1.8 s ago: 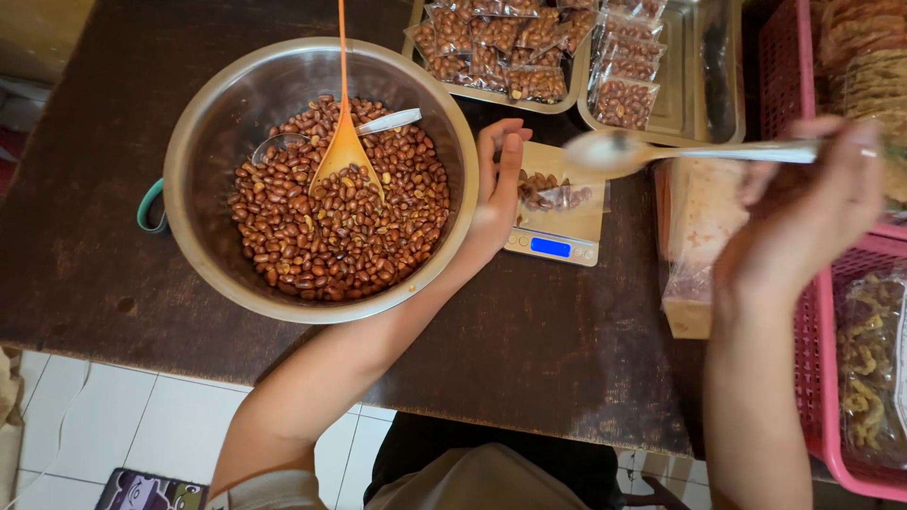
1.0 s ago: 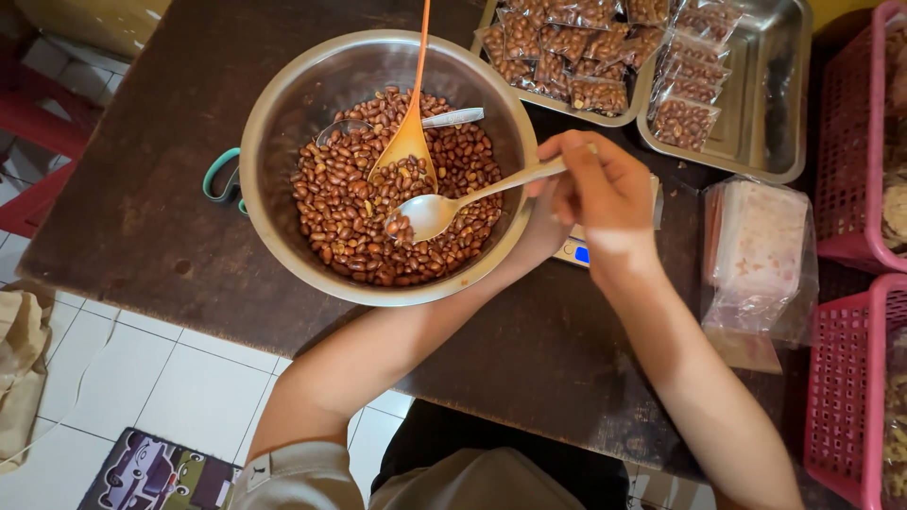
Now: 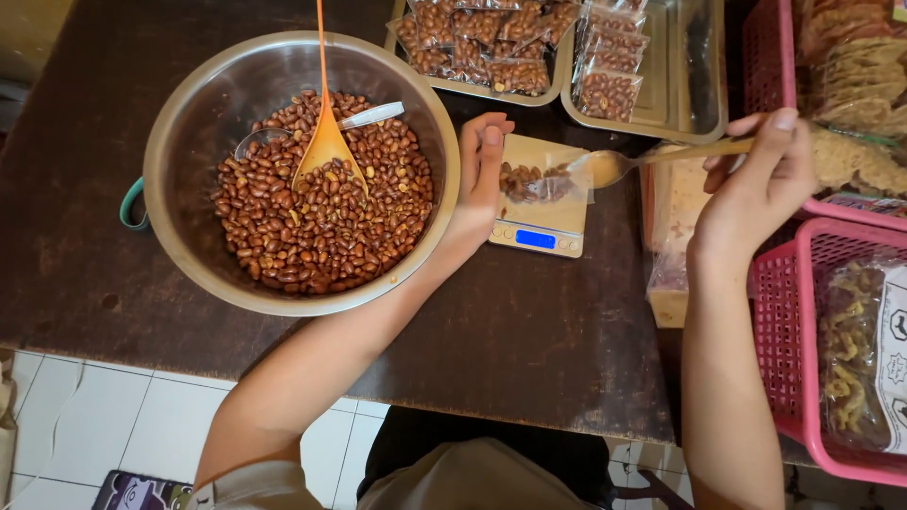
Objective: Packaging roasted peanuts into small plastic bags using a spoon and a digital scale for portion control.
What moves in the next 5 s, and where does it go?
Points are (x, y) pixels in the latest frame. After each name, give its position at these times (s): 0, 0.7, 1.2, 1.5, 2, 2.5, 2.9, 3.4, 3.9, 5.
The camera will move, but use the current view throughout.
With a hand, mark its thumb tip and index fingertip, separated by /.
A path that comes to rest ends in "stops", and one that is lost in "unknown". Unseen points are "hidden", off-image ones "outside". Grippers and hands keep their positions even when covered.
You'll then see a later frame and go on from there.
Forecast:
long metal spoon: (673, 153) (699, 152) (497, 183) (372, 207) (436, 191) (693, 150) (679, 149) (710, 149) (510, 153) (395, 190)
left hand: (494, 134)/(506, 121) (493, 134)/(504, 122) (478, 134)/(499, 117) (398, 167)/(396, 172) (485, 133)/(494, 120) (487, 138)/(501, 122) (486, 135)/(501, 120) (486, 134)/(501, 121) (491, 130)/(500, 120) (494, 130)/(520, 139)
right hand: (791, 118)/(741, 136) (839, 125)/(777, 137) (593, 121)/(560, 144) (401, 151)/(383, 176) (507, 120)/(482, 142) (827, 119)/(780, 134) (795, 118)/(753, 134) (847, 128)/(794, 140) (607, 100)/(586, 115) (573, 149)/(578, 152)

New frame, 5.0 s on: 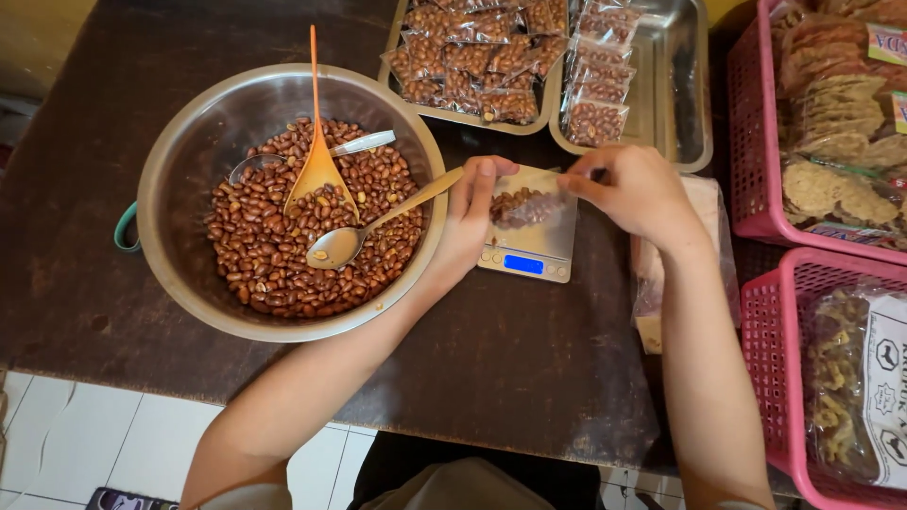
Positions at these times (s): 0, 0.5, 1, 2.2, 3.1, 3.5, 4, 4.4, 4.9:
small clear plastic bag of peanuts: (529, 207) (521, 185) (522, 187) (546, 207) (538, 206) (529, 199) (535, 196) stops
left hand: (483, 160)/(509, 168) (530, 196)/(522, 164) (533, 214)/(523, 175) (529, 186)/(546, 183) (537, 202)/(538, 181) (550, 217)/(529, 170) (546, 211)/(535, 180) (540, 206)/(528, 179) (548, 209)/(537, 183)
right hand: (560, 178)/(566, 181) (561, 165)/(561, 169) (558, 171)/(565, 168) (562, 185)/(566, 175) (563, 183)/(554, 164) (550, 197)/(552, 186) (549, 213)/(555, 201) (547, 213)/(554, 197) (556, 206)/(561, 200)

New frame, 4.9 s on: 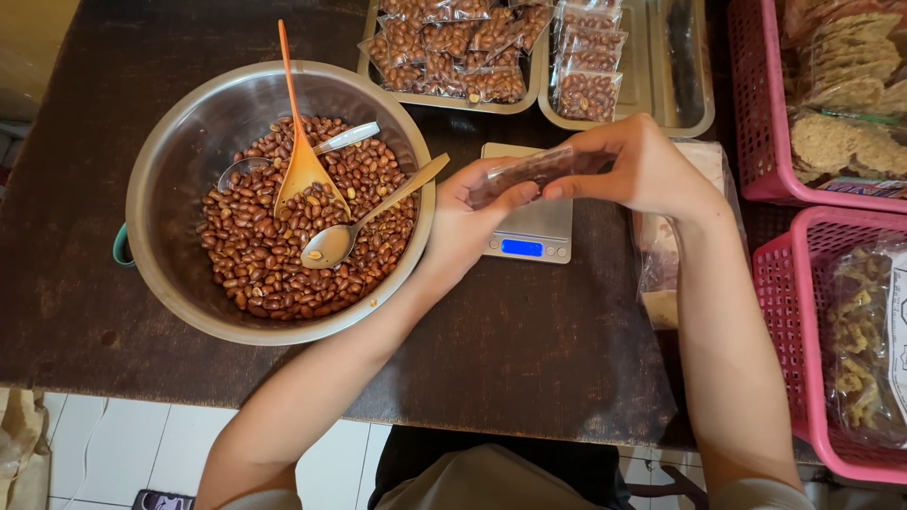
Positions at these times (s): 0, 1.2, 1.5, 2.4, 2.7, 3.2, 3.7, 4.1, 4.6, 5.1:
small clear plastic bag of peanuts: (524, 174) (524, 188) (529, 187) (531, 184) (535, 181) (529, 187) (530, 175) (558, 131) (493, 156) (607, 72)
left hand: (539, 189)/(527, 163) (544, 198)/(533, 191) (539, 191)/(540, 179) (542, 193)/(533, 166) (551, 206)/(534, 168) (547, 204)/(528, 173) (549, 198)/(529, 165) (532, 191)/(496, 135) (512, 178)/(501, 140) (520, 184)/(519, 152)
right hand: (548, 186)/(553, 180) (551, 190)/(551, 185) (552, 191)/(556, 187) (554, 209)/(564, 193) (557, 202)/(561, 185) (549, 200)/(544, 175) (552, 197)/(544, 163) (561, 150)/(570, 135) (524, 175)/(513, 148) (615, 91)/(630, 75)

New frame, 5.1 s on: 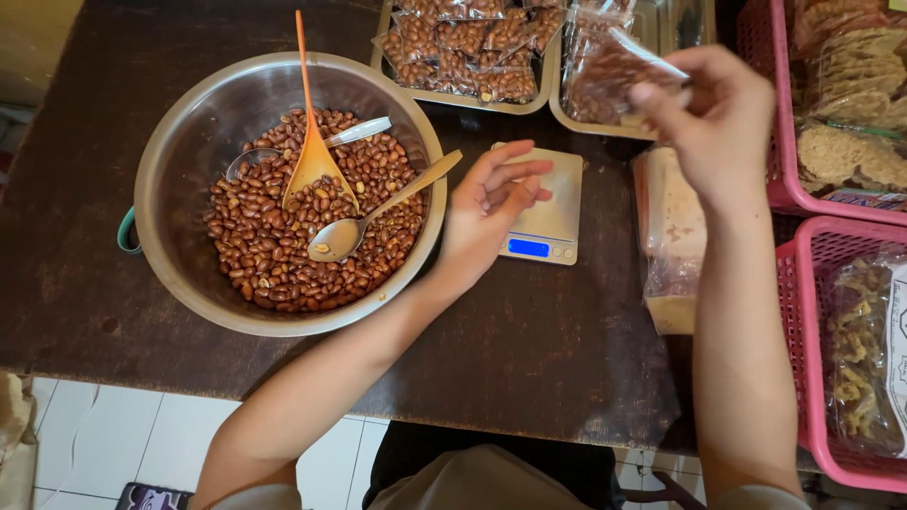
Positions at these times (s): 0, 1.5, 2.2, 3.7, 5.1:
small clear plastic bag of peanuts: (624, 76) (599, 98) stops
small clear plastic bag: hidden hidden hidden (660, 207) (613, 205)
left hand: (534, 183)/(534, 152) (573, 228)/(589, 230) (698, 318)/(691, 315) (646, 191)/(643, 167) (586, 211)/(594, 197)
right hand: (631, 95)/(646, 80) (765, 66)/(744, 32) (815, 211)/(802, 183) (692, 298)/(703, 296) (602, 245)/(593, 218)

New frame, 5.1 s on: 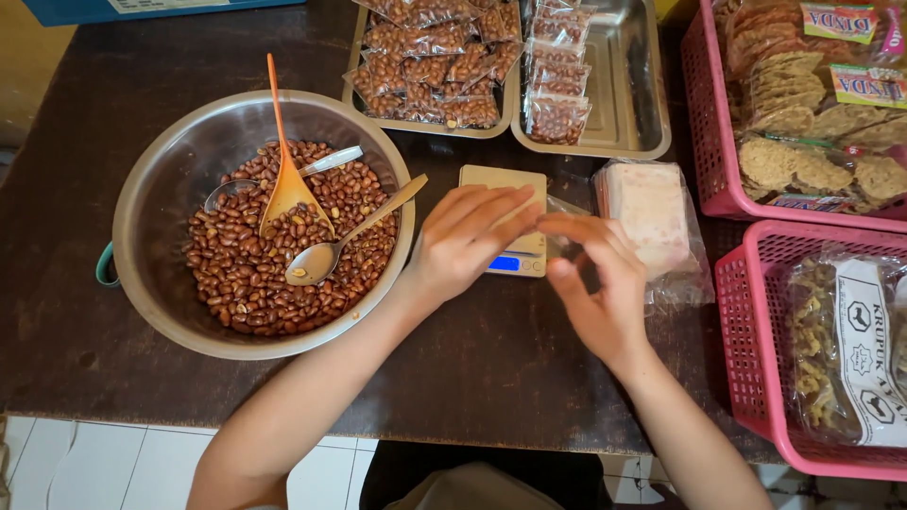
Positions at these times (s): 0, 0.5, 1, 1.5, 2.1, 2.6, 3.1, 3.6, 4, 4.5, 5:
long metal spoon: (357, 229) (357, 229) (357, 229) (357, 229) (357, 229) (350, 236) (361, 202) (365, 208) (465, 158) (630, 105) (613, 126)
small clear plastic bag: (558, 215) (558, 229) (552, 232) (557, 232) (507, 184) (538, 179) (529, 172) (540, 169) (505, 179) (495, 165) (504, 188)
left hand: (536, 222)/(540, 209) (566, 269)/(553, 190) (552, 270)/(548, 196) (549, 267)/(550, 200) (487, 181)/(492, 173) (483, 179)/(479, 170) (395, 178)/(404, 171) (411, 182)/(404, 185) (482, 184)/(483, 180) (461, 179)/(463, 150) (484, 191)/(490, 168)
right hand: (551, 253)/(543, 229) (571, 232)/(550, 245) (562, 232)/(542, 241) (565, 228)/(550, 233) (579, 209)/(570, 195) (390, 200)/(407, 185) (390, 138)/(380, 130) (415, 140)/(389, 145) (549, 94)/(516, 90) (755, 48)/(724, 49) (738, 57)/(690, 60)

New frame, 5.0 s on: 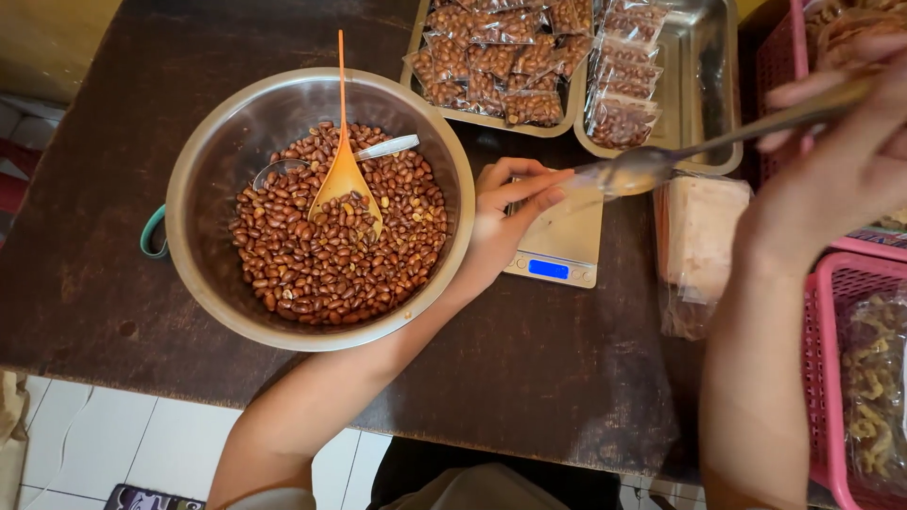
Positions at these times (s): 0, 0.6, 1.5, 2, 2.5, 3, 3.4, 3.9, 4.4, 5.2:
long metal spoon: (723, 139) (560, 162) (473, 211) (760, 167) (754, 193) (748, 200) (773, 199) (522, 218) (435, 230) (464, 222)
small clear plastic bag: (570, 191) (563, 230) (572, 237) (578, 242) (596, 215) (603, 219) (577, 229) stops
left hand: (558, 195)/(568, 171) (543, 183)/(538, 165) (549, 187)/(551, 184) (595, 283)/(584, 176) (593, 251)/(569, 164) (596, 252)/(584, 169) (579, 215)/(562, 152) (525, 178)/(527, 149) (508, 165)/(523, 150) (509, 149)/(531, 144)
right hand: (906, 76)/(830, 74) (657, 98)/(641, 95) (561, 158)/(540, 155) (895, 152)/(869, 141) (888, 162)/(848, 152) (886, 174)/(839, 158) outside/(892, 161) (633, 183)/(609, 175) (490, 190)/(470, 189) (543, 172)/(520, 167)

